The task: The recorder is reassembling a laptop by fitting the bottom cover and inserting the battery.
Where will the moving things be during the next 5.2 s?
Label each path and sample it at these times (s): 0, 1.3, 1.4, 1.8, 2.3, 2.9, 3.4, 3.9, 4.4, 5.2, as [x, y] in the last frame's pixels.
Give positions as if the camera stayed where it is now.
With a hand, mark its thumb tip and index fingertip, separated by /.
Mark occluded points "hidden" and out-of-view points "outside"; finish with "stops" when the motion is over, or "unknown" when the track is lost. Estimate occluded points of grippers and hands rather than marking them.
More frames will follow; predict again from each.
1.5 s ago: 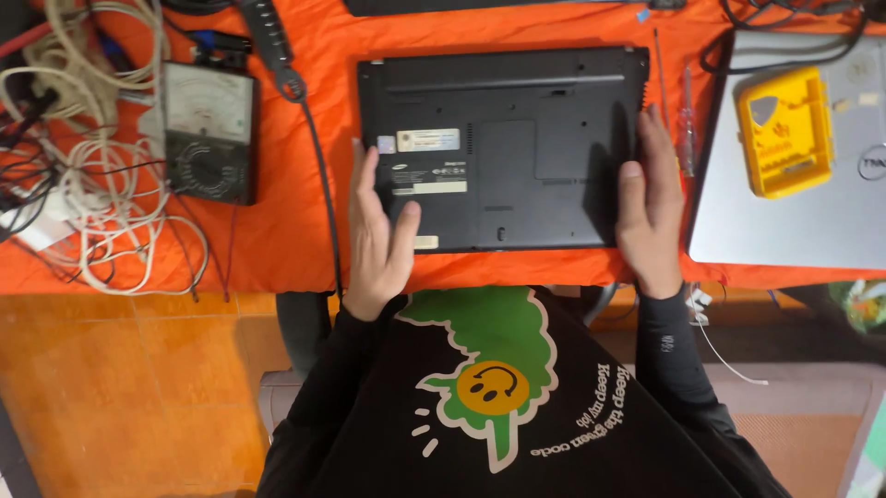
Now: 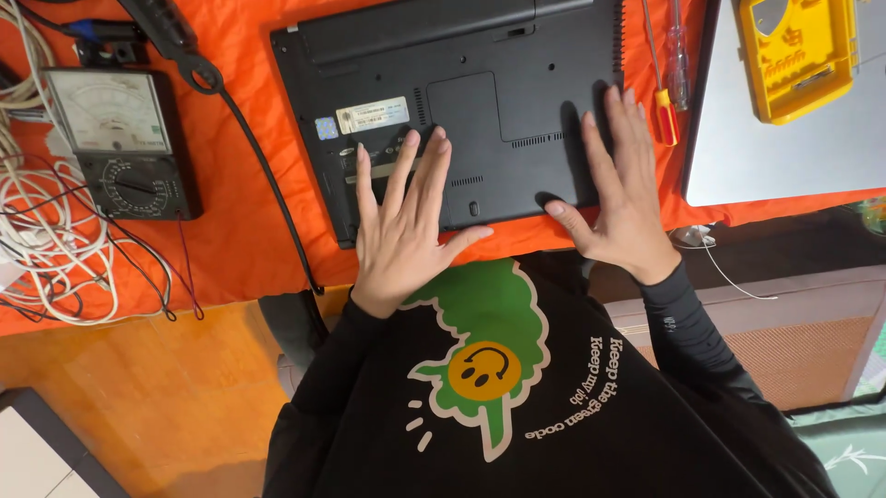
black Samsung laptop: [460, 113] [462, 122] [462, 121] [444, 191] [444, 191] [442, 135] [455, 130] [459, 120] [457, 123] [452, 130]
left hand: [490, 228]/[437, 142] [510, 215]/[495, 142] [503, 222]/[486, 146] [335, 196]/[316, 143] outside outside outside outside outside outside
right hand: [546, 201]/[588, 113] [544, 201]/[600, 106] [547, 198]/[601, 110] [575, 164]/[624, 77] [352, 50]/[341, 26] [334, 119]/[333, 95] [342, 117]/[337, 90] [347, 109]/[344, 88] [351, 111]/[351, 91] [357, 70]/[362, 58]

